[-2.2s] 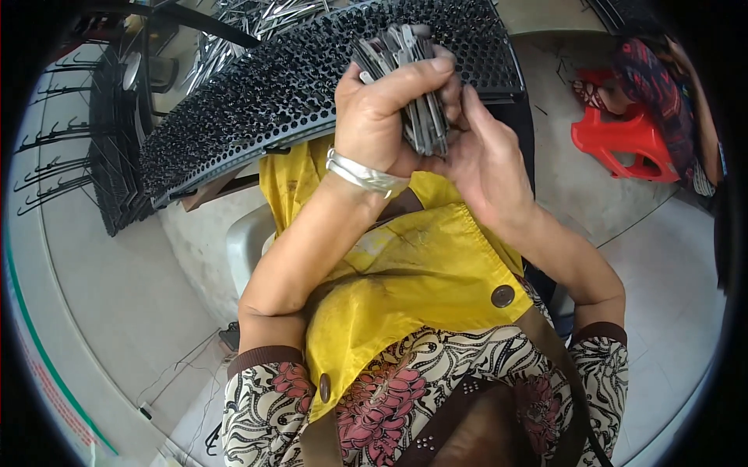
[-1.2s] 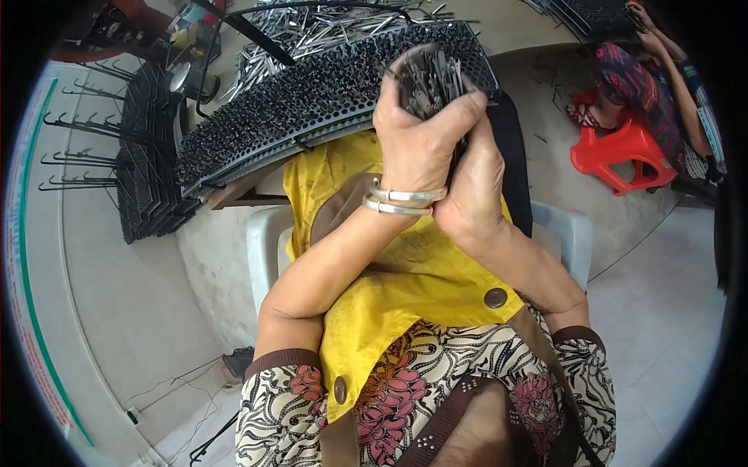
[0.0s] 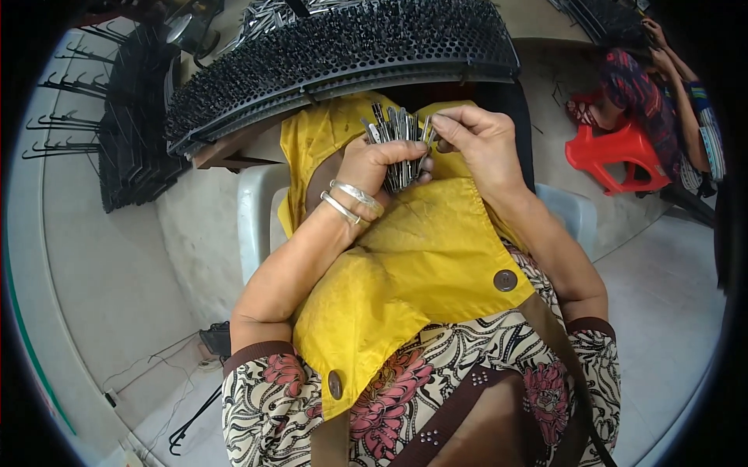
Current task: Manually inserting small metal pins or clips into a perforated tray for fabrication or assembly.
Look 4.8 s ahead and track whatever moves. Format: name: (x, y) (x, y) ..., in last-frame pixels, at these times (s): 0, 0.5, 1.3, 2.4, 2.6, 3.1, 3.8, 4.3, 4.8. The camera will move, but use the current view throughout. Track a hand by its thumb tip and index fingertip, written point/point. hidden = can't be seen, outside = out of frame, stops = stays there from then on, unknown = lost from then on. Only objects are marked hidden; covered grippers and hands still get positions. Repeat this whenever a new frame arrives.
bundle of flat metal pins: (397, 146) (406, 150) (402, 146) (360, 154) (361, 141) (351, 128) (412, 124) (412, 135) (419, 140)
flat metal pin: (429, 140) (473, 59) hidden hidden hidden hidden hidden hidden hidden
flat metal pin: hidden hidden hidden hidden hidden hidden (435, 122) (460, 111) (467, 31)
left hand: (422, 147)/(420, 139) (429, 151)/(425, 148) (423, 147)/(417, 141) (374, 146)/(374, 147) (375, 130)/(380, 132) (371, 115)/(365, 115) (438, 127)/(435, 118) (440, 132)/(432, 128) (446, 139)/(442, 136)
right hand: (434, 122)/(430, 120) (489, 46)/(489, 43) (430, 45)/(432, 38) (446, 24)/(453, 19) (449, 25)/(457, 26) (444, 27)/(455, 24) (438, 98)/(434, 97) (474, 88)/(470, 83) (478, 22)/(481, 16)

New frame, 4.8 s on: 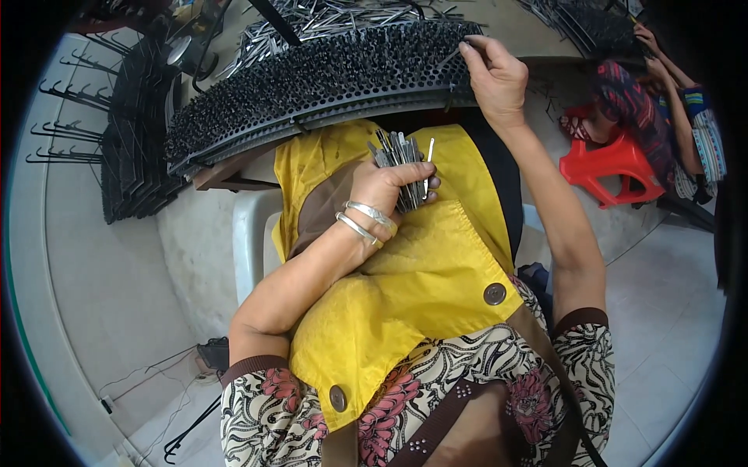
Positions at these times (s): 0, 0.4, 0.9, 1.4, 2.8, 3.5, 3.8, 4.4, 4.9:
flat metal pin: (428, 167) (429, 168) (430, 166) (427, 161) (435, 43) hidden hidden hidden hidden
flat metal pin: hidden hidden hidden hidden (424, 161) (433, 163) (456, 53) hidden hidden
flat metal pin: hidden hidden hidden hidden hidden hidden hidden (422, 163) (434, 151)
right hand: (462, 45)/(464, 39) (457, 37)/(458, 31) (455, 38)/(454, 31) (430, 84)/(431, 80) (439, 41)/(438, 37) (428, 141)/(427, 135) (461, 48)/(464, 41) (435, 60)/(429, 54) (435, 127)/(435, 123)

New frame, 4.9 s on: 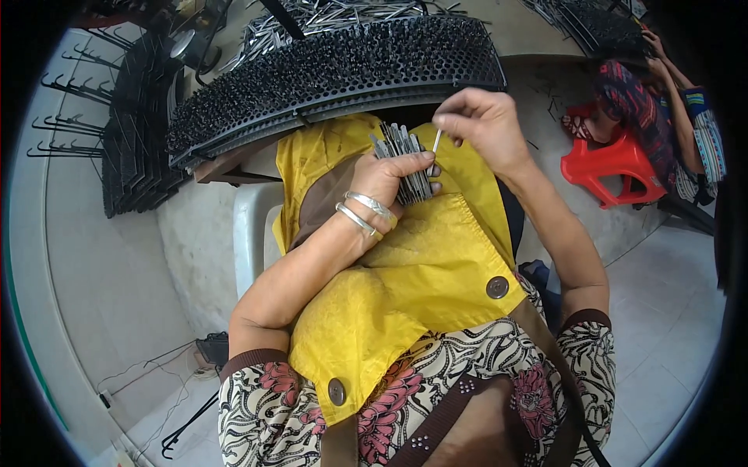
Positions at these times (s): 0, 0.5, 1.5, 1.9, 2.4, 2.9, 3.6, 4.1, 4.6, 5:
flat metal pin: (436, 145) (451, 41) hidden hidden hidden hidden hidden hidden hidden hidden
flat metal pin: hidden hidden hidden hidden hidden (435, 168) (418, 66) hidden hidden hidden
flat metal pin: hidden hidden hidden hidden hidden hidden hidden (435, 154) (455, 45) hidden
right hand: (438, 121)/(437, 117) (455, 39)/(458, 36) (441, 56)/(435, 50) (440, 49)/(438, 43) (438, 57)/(442, 49) (433, 134)/(433, 134) (425, 66)/(427, 57) (435, 133)/(433, 126) (460, 42)/(461, 35) (437, 81)/(436, 70)

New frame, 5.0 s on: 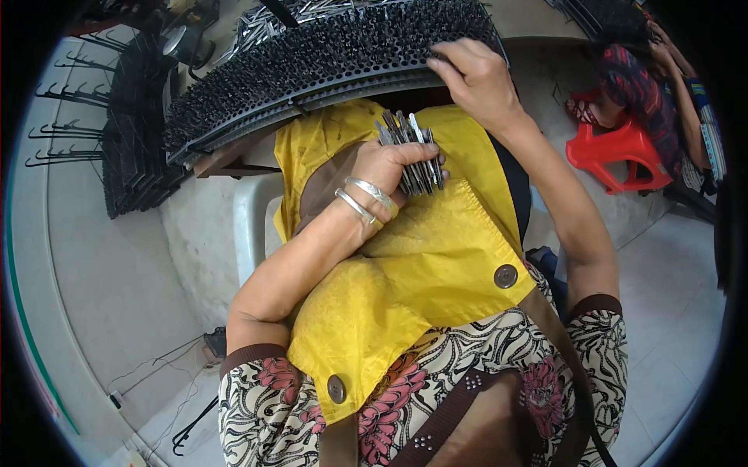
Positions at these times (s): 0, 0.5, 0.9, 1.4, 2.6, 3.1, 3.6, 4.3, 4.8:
bundle of flat metal pins: (413, 152) (438, 121) (451, 114) (443, 121) (436, 106) (436, 115) stops
flat metal pin: hidden (464, 136) (475, 126) (503, 58) hidden hidden hidden hidden hidden
flat metal pin: hidden hidden hidden (468, 125) (463, 106) (478, 4) (468, 18) hidden hidden
left hand: (433, 147)/(430, 144) (468, 121)/(463, 116) (478, 116)/(475, 111) (465, 117)/(464, 111) (462, 104)/(457, 99) (454, 108)/(457, 108) (455, 110)/(455, 113) (456, 110)/(455, 111) (459, 117)/(460, 115)
right hand: (438, 62)/(437, 51) (469, 110)/(468, 108) (484, 107)/(482, 101) (519, 51)/(521, 42) (466, 92)/(463, 86) (485, 5)/(506, 8) (471, 24)/(477, 13) (467, 60)/(464, 47) (463, 111)/(462, 98)

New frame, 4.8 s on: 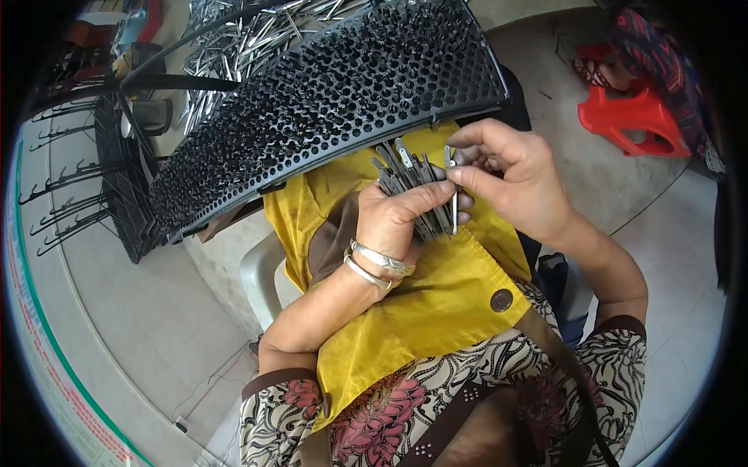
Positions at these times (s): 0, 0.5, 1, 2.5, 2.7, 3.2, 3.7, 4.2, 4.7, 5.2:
bundle of flat metal pins: (418, 190) (417, 186) (415, 184) (440, 170) (444, 169) (449, 175) (455, 174) (451, 170) (452, 166) (440, 165)
flat metal pin: (451, 189) (450, 33) hidden hidden hidden hidden hidden hidden hidden hidden
flat metal pin: hidden (447, 176) (447, 173) (501, 108) (511, 57) (482, 17) hidden hidden hidden hidden
flat metal pin: hidden hidden hidden hidden hidden hidden hidden (481, 172) (483, 164) (494, 148)
left hand: (448, 185)/(450, 177) (445, 179)/(439, 167) (448, 177)/(442, 162) (470, 165)/(469, 148) (474, 167)/(472, 146) (476, 172)/(480, 163) (484, 166)/(490, 165) (480, 171)/(487, 171) (483, 176)/(487, 170) (472, 172)/(476, 167)
right hand: (453, 176)/(450, 155) (458, 39)/(460, 26) (458, 90)/(453, 75) (509, 85)/(510, 73) (524, 39)/(527, 27) (497, 19)/(501, 9) (487, 49)/(483, 36) (486, 142)/(484, 134) (488, 151)/(487, 137) (504, 121)/(505, 108)

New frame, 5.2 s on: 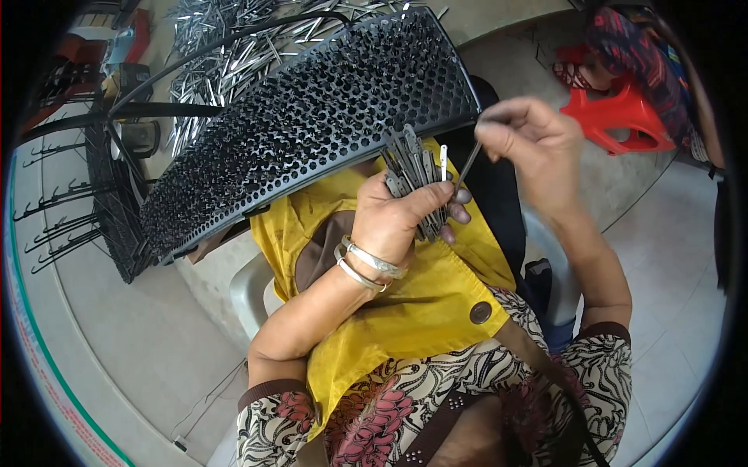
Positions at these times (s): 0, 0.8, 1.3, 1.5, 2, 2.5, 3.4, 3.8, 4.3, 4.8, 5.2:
flat metal pin: (470, 162) (431, 66) hidden hidden hidden hidden hidden hidden hidden hidden hidden
flat metal pin: (444, 177) (447, 178) (454, 177) (476, 104) (441, 61) hidden hidden hidden hidden hidden hidden
flat metal pin: hidden hidden hidden hidden (438, 172) (456, 151) (419, 82) hidden hidden hidden hidden
flat metal pin: hidden hidden hidden hidden hidden hidden hidden (446, 146) (441, 161) (465, 72) (429, 67)
left hand: (449, 187)/(453, 182) (450, 186)/(456, 183) (455, 181)/(458, 174) (449, 178)/(453, 173) (449, 184)/(451, 170) (447, 180)/(446, 173) (444, 180)/(448, 170) (445, 173)/(447, 172) (438, 177)/(438, 176) stops
right hand: (479, 134)/(480, 122) (446, 73)/(440, 60) (455, 151)/(452, 141) (496, 73)/(495, 62) (453, 65)/(453, 51) (465, 126)/(460, 113) (436, 88)/(428, 76) (452, 121)/(447, 116) (448, 144)/(445, 137) (485, 57)/(489, 42) (449, 75)/(443, 67)

